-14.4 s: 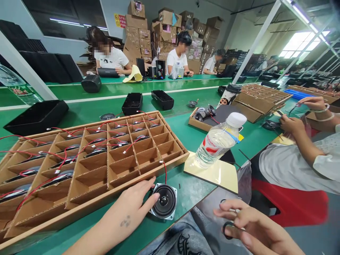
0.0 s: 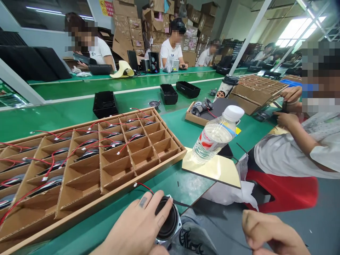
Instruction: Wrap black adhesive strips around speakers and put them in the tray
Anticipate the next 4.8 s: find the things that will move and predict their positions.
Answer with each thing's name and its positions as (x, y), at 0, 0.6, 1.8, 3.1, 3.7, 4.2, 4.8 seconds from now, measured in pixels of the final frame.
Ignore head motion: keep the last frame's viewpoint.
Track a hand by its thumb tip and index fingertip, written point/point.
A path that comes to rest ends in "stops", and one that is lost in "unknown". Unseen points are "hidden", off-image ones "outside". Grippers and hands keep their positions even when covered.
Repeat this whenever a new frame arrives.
round black speaker with red wire: (166, 220) (163, 214) (163, 216) (164, 220) (166, 221) (166, 213) (166, 209)
black adhesive strip: (212, 225) (196, 197) (198, 227) (201, 218) (192, 233) (187, 193) (181, 185)
left hand: (162, 252)/(171, 199) (154, 240)/(162, 195) (159, 245)/(167, 197) (163, 245)/(169, 198) (161, 238)/(176, 203) (173, 251)/(169, 181) (166, 243)/(164, 192)

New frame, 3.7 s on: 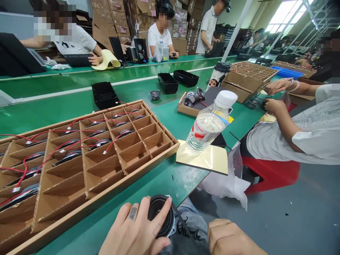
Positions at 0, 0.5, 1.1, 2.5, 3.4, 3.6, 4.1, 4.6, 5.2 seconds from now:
round black speaker with red wire: (161, 217) (160, 209) (159, 206) (162, 206) (163, 205) (163, 206) (162, 204) (162, 205) (166, 205)
black adhesive strip: (187, 227) (180, 188) (173, 181) (185, 192) (182, 210) (179, 212) (178, 196) (175, 194) (175, 188)
left hand: (157, 234)/(170, 198) (168, 246)/(162, 177) (162, 239)/(157, 189) (161, 233)/(162, 186) (164, 227)/(173, 190) (162, 227)/(175, 192) (165, 236)/(165, 173) (151, 228)/(168, 187) (165, 231)/(165, 186)
right hand: outside (202, 194)/(202, 187) (193, 178)/(196, 179) (201, 198)/(202, 199) (192, 235)/(193, 230) (186, 234)/(189, 230) (189, 205)/(187, 194) (185, 196)/(184, 199) (184, 190)/(184, 193)

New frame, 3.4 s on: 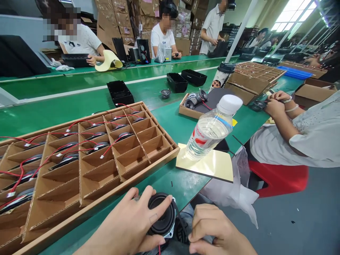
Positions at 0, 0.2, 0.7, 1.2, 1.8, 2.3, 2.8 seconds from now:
round black speaker with red wire: (161, 214) (161, 215) (160, 213) (159, 214) (164, 214) (167, 215) (169, 216)
black adhesive strip: (181, 221) (178, 223) (177, 205) (174, 203) (174, 197) (177, 201) (177, 202)
left hand: (161, 239)/(172, 198) (159, 238)/(174, 200) (162, 250)/(164, 180) (148, 240)/(166, 195) (163, 243)/(164, 193) (169, 239)/(168, 194) (176, 240)/(173, 196)
right hand: (190, 252)/(193, 245) (184, 251)/(188, 245) (188, 216)/(187, 204) (185, 207)/(183, 209) (183, 200)/(183, 203) (182, 201)/(181, 204) (180, 203)/(178, 205)

